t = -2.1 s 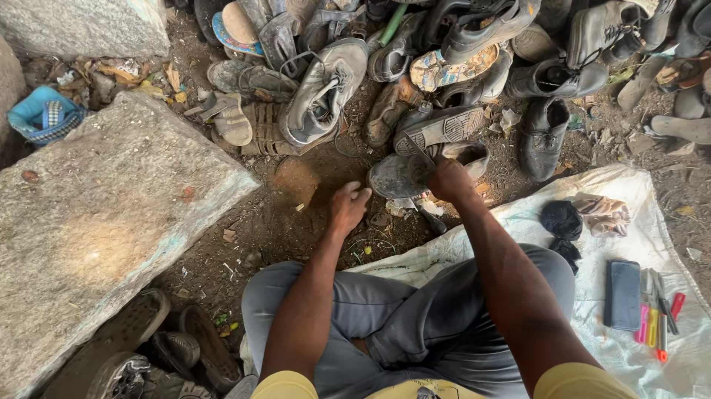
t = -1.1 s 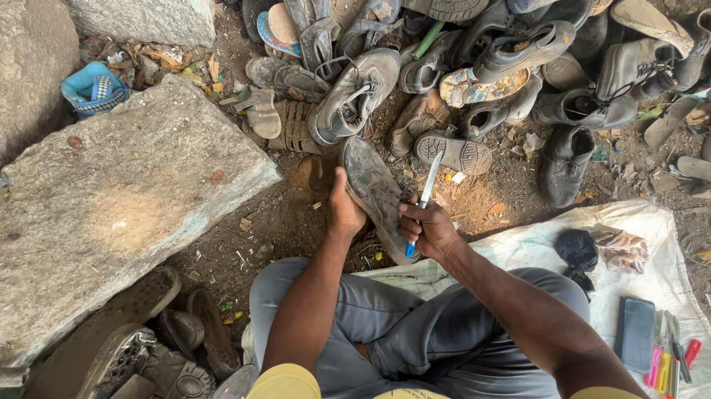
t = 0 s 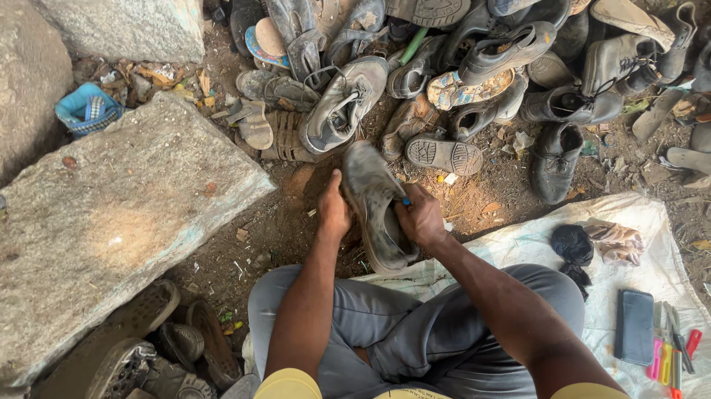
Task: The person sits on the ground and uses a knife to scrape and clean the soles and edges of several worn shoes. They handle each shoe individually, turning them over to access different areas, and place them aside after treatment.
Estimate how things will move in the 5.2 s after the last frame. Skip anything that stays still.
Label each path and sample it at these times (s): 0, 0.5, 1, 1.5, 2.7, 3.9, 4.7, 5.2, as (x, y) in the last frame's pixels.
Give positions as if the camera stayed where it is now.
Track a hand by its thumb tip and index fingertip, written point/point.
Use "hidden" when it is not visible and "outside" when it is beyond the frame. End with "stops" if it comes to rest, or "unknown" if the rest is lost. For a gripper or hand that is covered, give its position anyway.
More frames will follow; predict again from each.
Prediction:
dusty black lace-up shoe: (377, 207) (365, 195) (346, 199) (340, 194) (341, 190) (348, 190) (348, 190) (353, 204)
knife with blue handle: (404, 201) (390, 204) (411, 200) (401, 206) (391, 200) (385, 212) (378, 219) (376, 237)
left hand: (335, 171)/(346, 174) (398, 247)/(367, 205) (353, 227)/(326, 189) (362, 208)/(325, 175) (358, 199)/(338, 180) (358, 199)/(343, 183) (361, 196)/(347, 184) (353, 185)/(347, 187)
right hand: (403, 198)/(403, 194) (379, 210)/(385, 209) (399, 199)/(403, 192) (396, 209)/(398, 200) (393, 201)/(393, 201) (382, 212)/(381, 203) (376, 222)/(378, 218) (376, 234)/(378, 226)

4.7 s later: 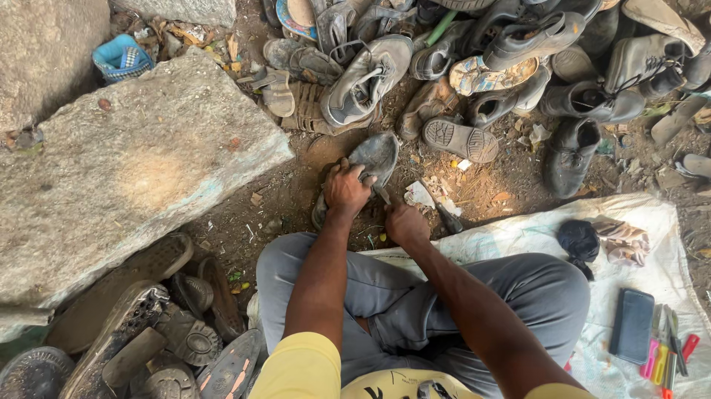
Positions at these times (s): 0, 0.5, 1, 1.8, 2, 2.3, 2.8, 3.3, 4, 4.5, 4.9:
dusty black lace-up shoe: (362, 173) (366, 187) (357, 178) (349, 180) (351, 180) (350, 175) (354, 173) (359, 184) (356, 183) (357, 184) (356, 176)
knife with blue handle: (389, 204) (386, 221) (384, 201) (380, 213) (379, 215) (372, 214) (371, 218) (370, 217) (376, 217) stops
left hand: (375, 179)/(361, 168) (368, 169)/(361, 170) (365, 171)/(346, 173) (387, 174)/(376, 137) (387, 172)/(376, 138) (389, 170)/(378, 137) (394, 166)/(376, 135) (385, 196)/(367, 152) (368, 204)/(350, 170) (375, 210)/(351, 171) (364, 187)/(349, 167)
right hand: (387, 207)/(389, 203) (386, 218)/(388, 211) (384, 204)/(396, 216) (380, 212)/(383, 217) (377, 217)/(379, 210) (369, 220)/(371, 215) (370, 225)/(373, 222) (367, 220)/(370, 211) (377, 220)/(380, 216) (371, 218)/(374, 216) (375, 226)/(377, 215)

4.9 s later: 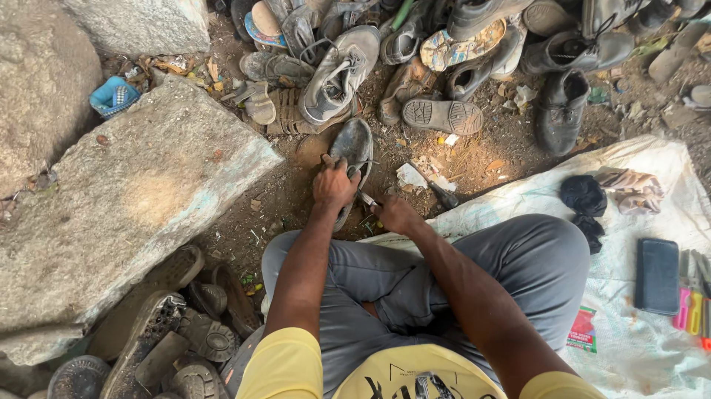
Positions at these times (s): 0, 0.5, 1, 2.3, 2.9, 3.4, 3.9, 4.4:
dusty black lace-up shoe: (349, 164) (348, 163) (350, 166) (367, 172) (375, 159) stops
knife with blue handle: (373, 204) (367, 210) (366, 230) (388, 213) (401, 227) (392, 228) (389, 237) (390, 236)
left hand: (358, 173)/(341, 157) (357, 170)/(343, 157) (357, 168)/(343, 157) (387, 203)/(377, 200) (393, 193)/(387, 187) (395, 192)/(393, 187) (393, 185)/(393, 180) (390, 177)/(388, 173)
right hand: (372, 208)/(374, 197) (368, 218)/(371, 212) (368, 237)/(371, 232) (387, 219)/(389, 210) (400, 235)/(405, 227) (388, 235)/(395, 233) (383, 247)/(390, 242) (385, 246)/(391, 248)

